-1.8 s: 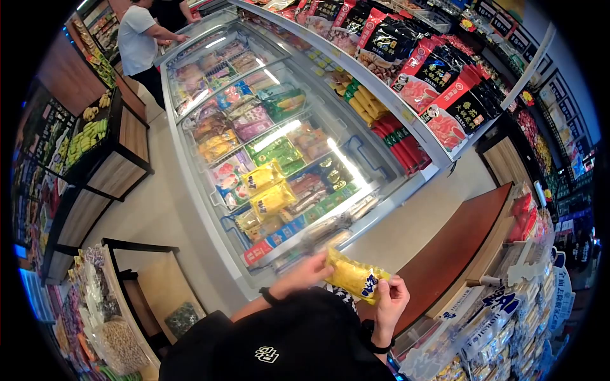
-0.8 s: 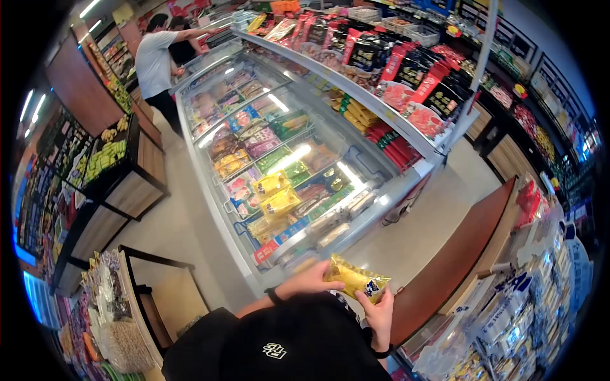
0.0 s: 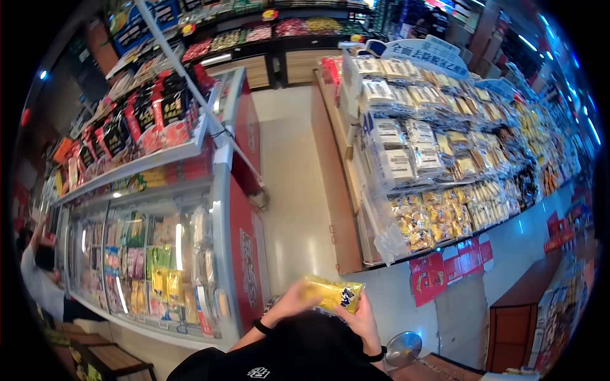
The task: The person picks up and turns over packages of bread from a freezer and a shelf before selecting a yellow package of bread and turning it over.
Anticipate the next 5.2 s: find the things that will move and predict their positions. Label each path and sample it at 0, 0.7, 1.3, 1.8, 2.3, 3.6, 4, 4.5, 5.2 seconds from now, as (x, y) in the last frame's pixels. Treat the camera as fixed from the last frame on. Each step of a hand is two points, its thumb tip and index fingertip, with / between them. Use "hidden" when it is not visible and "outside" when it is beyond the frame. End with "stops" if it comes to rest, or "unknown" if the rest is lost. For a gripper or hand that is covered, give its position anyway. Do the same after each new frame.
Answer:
yellow bread package: (332, 294) (352, 289) (439, 313) (470, 316) (505, 289) (536, 254) (537, 237) (541, 209) (542, 163)
left hand: (319, 295)/(317, 280) (341, 290)/(347, 275) (420, 314)/(430, 298) (464, 307)/(465, 299) (503, 275)/(504, 269) (534, 247)/(532, 244) (535, 238)/(533, 227) (541, 220)/(537, 203) (545, 169)/(538, 163)
right hand: (334, 303)/(345, 284) (351, 296)/(372, 286) (451, 326)/(448, 321) (476, 328)/(475, 326) (502, 300)/(504, 298) (538, 265)/(538, 261) (541, 246)/(540, 244) (542, 215)/(542, 214) (544, 165)/(543, 164)

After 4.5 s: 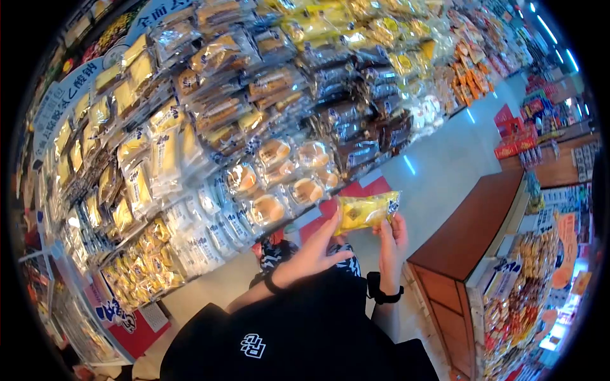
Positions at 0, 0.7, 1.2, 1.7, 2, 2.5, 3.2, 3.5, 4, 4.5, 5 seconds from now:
yellow bread package: (367, 211) (380, 63) (354, 32) (351, 35) (351, 35) (351, 35) hidden hidden hidden hidden hidden
left hand: (350, 253)/(339, 205) (381, 83)/(357, 70) (364, 42)/(339, 32) (426, 125)/(402, 98) (385, 212)/(366, 192) (279, 320)/(257, 314) (240, 365)/(230, 364) (205, 374)/(198, 373) (177, 374)/(176, 371) outside/(149, 379) outside
right hand: (385, 219)/(388, 210) (401, 66)/(397, 64) (366, 39)/(370, 29) (415, 110)/(410, 109) (377, 209)/(369, 210) (296, 318)/(275, 312) (249, 370)/(235, 367) (215, 374)/(209, 368) (176, 374)/(174, 368) outside/(148, 378) (129, 368)/(127, 363)

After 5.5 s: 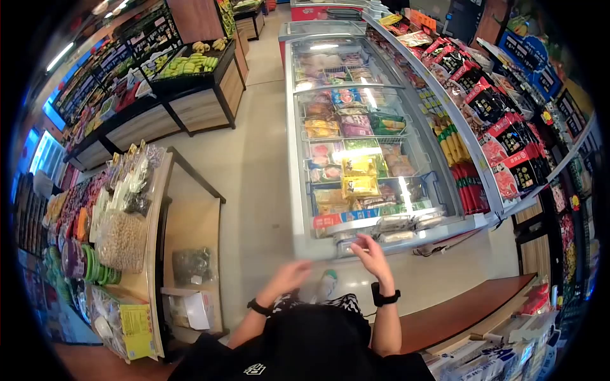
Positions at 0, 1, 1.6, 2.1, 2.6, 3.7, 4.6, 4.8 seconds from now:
yellow bread package: (359, 166) (359, 169) (330, 173) (313, 177) (301, 199) (294, 366) outside outside
left hand: (307, 270)/(308, 261) (328, 181)/(326, 176) (318, 171)/(324, 177) (305, 175)/(313, 179) (286, 179)/(296, 186) (289, 355)/(296, 352) outside outside
right hand: (353, 244)/(355, 234) (362, 176)/(374, 171) (337, 172)/(339, 171) (310, 179)/(317, 179) (295, 205)/(314, 196) (289, 380)/outside outside outside

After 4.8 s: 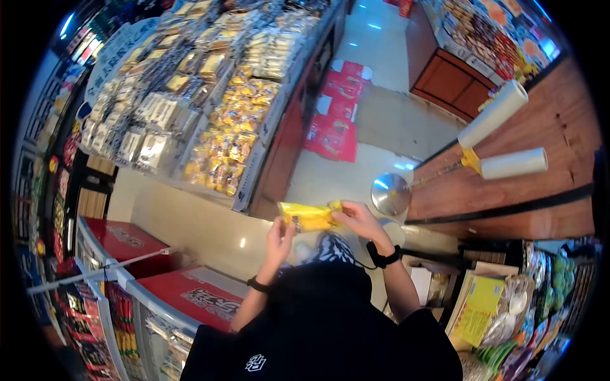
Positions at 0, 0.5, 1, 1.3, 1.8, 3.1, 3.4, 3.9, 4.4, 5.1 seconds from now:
yellow bread package: (311, 216) (318, 205) (341, 163) (367, 135) (381, 118) (378, 46) (375, 33) (384, 20) (357, 4) outside
left hand: (293, 222)/(291, 218) (305, 211)/(303, 205) (325, 157)/(324, 158) (345, 127)/(348, 133) (361, 110)/(362, 115) (369, 39)/(366, 41) (368, 30)/(362, 30) (378, 20)/(373, 21) (353, 6)/(348, 8) outside
right hand: (334, 211)/(336, 214) (342, 203)/(342, 202) (352, 168)/(359, 163) (376, 136)/(380, 132) (392, 113)/(392, 114) (392, 48)/(385, 53) (386, 35)/(382, 38) (392, 21)/(388, 23) (364, 3)/(362, 3) outside

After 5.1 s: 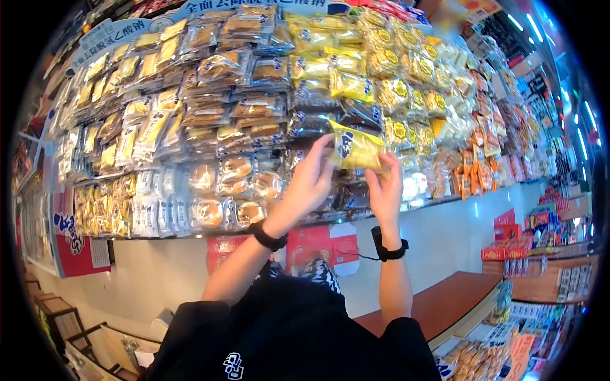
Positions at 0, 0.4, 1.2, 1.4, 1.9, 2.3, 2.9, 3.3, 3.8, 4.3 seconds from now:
yellow bread package: (358, 149) (359, 77) (349, 66) (349, 66) (349, 66) hidden hidden hidden hidden hidden
left hand: (332, 159)/(333, 134) (360, 89)/(355, 76) (370, 172)/(367, 148) (337, 220)/(333, 198) (250, 287)/(243, 273) (186, 332)/(175, 323) (146, 329)/(141, 323) (111, 319)/(108, 315) (93, 304)/(92, 301) (70, 306)/(70, 304)
right hand: (368, 169)/(382, 152) (373, 89)/(380, 81) (387, 156)/(382, 126) (365, 236)/(355, 227) (269, 296)/(263, 298) (207, 322)/(205, 324) (152, 314)/(152, 311) (109, 302)/(110, 303) (95, 291)/(95, 291) (67, 288)/(67, 286)

